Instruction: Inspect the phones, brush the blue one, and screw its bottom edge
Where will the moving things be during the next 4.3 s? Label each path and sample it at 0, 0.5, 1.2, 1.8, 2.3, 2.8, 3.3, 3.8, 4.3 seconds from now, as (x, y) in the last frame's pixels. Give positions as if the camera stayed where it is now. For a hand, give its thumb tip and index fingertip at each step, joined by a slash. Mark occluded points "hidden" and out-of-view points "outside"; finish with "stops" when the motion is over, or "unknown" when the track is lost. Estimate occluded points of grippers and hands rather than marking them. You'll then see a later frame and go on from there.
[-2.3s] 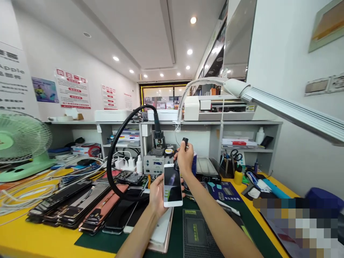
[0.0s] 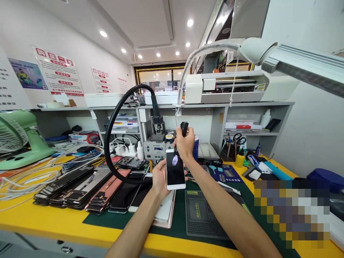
white-front rose gold smartphone: (175, 169) (178, 170) (176, 168) (174, 167) (174, 168) (176, 170) (182, 172) (186, 177) (179, 175)
black flashlight: (181, 134) (181, 133) (181, 137) (180, 135) (185, 143) (199, 153) (210, 158) (210, 159) (203, 163)
left hand: (169, 159)/(180, 160) (171, 160)/(182, 160) (170, 159)/(181, 158) (168, 157)/(181, 158) (168, 157)/(180, 158) (171, 159)/(183, 161) (177, 162)/(188, 163) (181, 164)/(193, 169) (178, 159)/(187, 169)
right hand: (178, 126)/(182, 130) (175, 125)/(179, 130) (177, 123)/(175, 137) (171, 122)/(175, 137) (174, 135)/(179, 143) (211, 128)/(195, 144) (218, 142)/(210, 155) (218, 144)/(210, 156) (210, 145)/(204, 158)

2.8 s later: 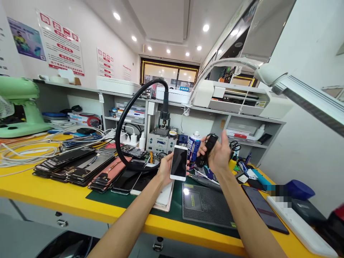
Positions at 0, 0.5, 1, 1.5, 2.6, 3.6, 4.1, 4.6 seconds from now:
white-front rose gold smartphone: (179, 163) (184, 165) (187, 170) (181, 167) (182, 164) (177, 162) (177, 161) (173, 160)
black flashlight: (207, 150) (214, 155) (214, 156) (207, 159) (202, 155) (198, 156) stops
left hand: (176, 152)/(187, 156) (181, 156)/(191, 158) (184, 158)/(194, 164) (182, 154)/(189, 163) (180, 155)/(188, 155) (174, 153)/(181, 153) (173, 154)/(180, 153) (169, 154)/(176, 153)
right hand: (221, 131)/(204, 142) (223, 143)/(215, 153) (223, 145)/(216, 154) (215, 145)/(209, 155) (201, 146)/(196, 155) (197, 147)/(191, 155) (196, 148)/(190, 159) (197, 148)/(192, 159)

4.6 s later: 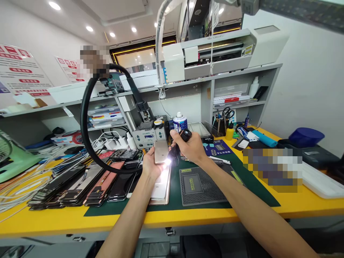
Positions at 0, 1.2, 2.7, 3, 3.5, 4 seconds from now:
white-front rose gold smartphone: (162, 151) (160, 154) (163, 151) (165, 150) (169, 153) (168, 153)
black flashlight: (180, 143) (181, 142) (185, 136) (183, 133) (187, 134) (185, 134)
left hand: (157, 147)/(162, 143) (160, 142)/(163, 148) (157, 143)/(167, 143) (158, 143)/(169, 143) stops
right hand: (172, 133)/(174, 146) (177, 126)/(176, 142) (181, 124)/(179, 135) (177, 127)/(178, 132) (182, 124)/(181, 133) (180, 125)/(180, 135)

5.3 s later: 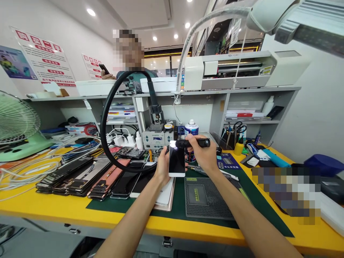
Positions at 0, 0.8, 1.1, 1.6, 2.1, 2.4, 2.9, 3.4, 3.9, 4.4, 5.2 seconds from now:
black flashlight: (193, 143) (190, 149) (192, 150) (190, 153) (192, 152) (194, 151) (196, 145) (195, 143) (193, 144) (193, 146) (189, 152)
left hand: (168, 147)/(182, 148) (163, 147)/(177, 146) (162, 146)/(177, 146) (161, 146)/(176, 146) (161, 146)/(176, 146) (162, 146)/(177, 147) (164, 146)/(177, 147) (168, 147)/(182, 150) (169, 148)/(182, 149) (166, 146)/(179, 148) (164, 146)/(177, 147)
right hand: (190, 136)/(188, 141) (185, 139)/(185, 148) (184, 141)/(184, 151) (182, 143)/(182, 154) (184, 142)/(185, 154) (186, 142)/(188, 154) (190, 137)/(191, 147) (191, 136)/(191, 142) (189, 137)/(188, 143) (186, 139)/(185, 146) (180, 145)/(181, 154)

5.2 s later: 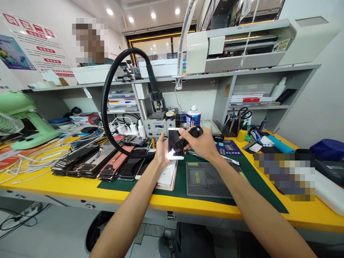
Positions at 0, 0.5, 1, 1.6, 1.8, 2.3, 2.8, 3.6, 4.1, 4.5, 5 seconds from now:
black flashlight: (190, 137) (193, 135) (195, 135) (196, 128) (197, 128) (196, 127) (197, 129) (195, 136) (200, 128) (205, 133) (207, 136)
right hand: (181, 130)/(182, 139) (185, 128)/(187, 139) (186, 127)/(189, 138) (190, 122)/(191, 130) (191, 122)/(191, 130) (190, 122)/(190, 128) (190, 121)/(189, 130) (188, 123)/(189, 136) (193, 120)/(192, 129) (213, 110)/(202, 123) (215, 119)/(208, 128)

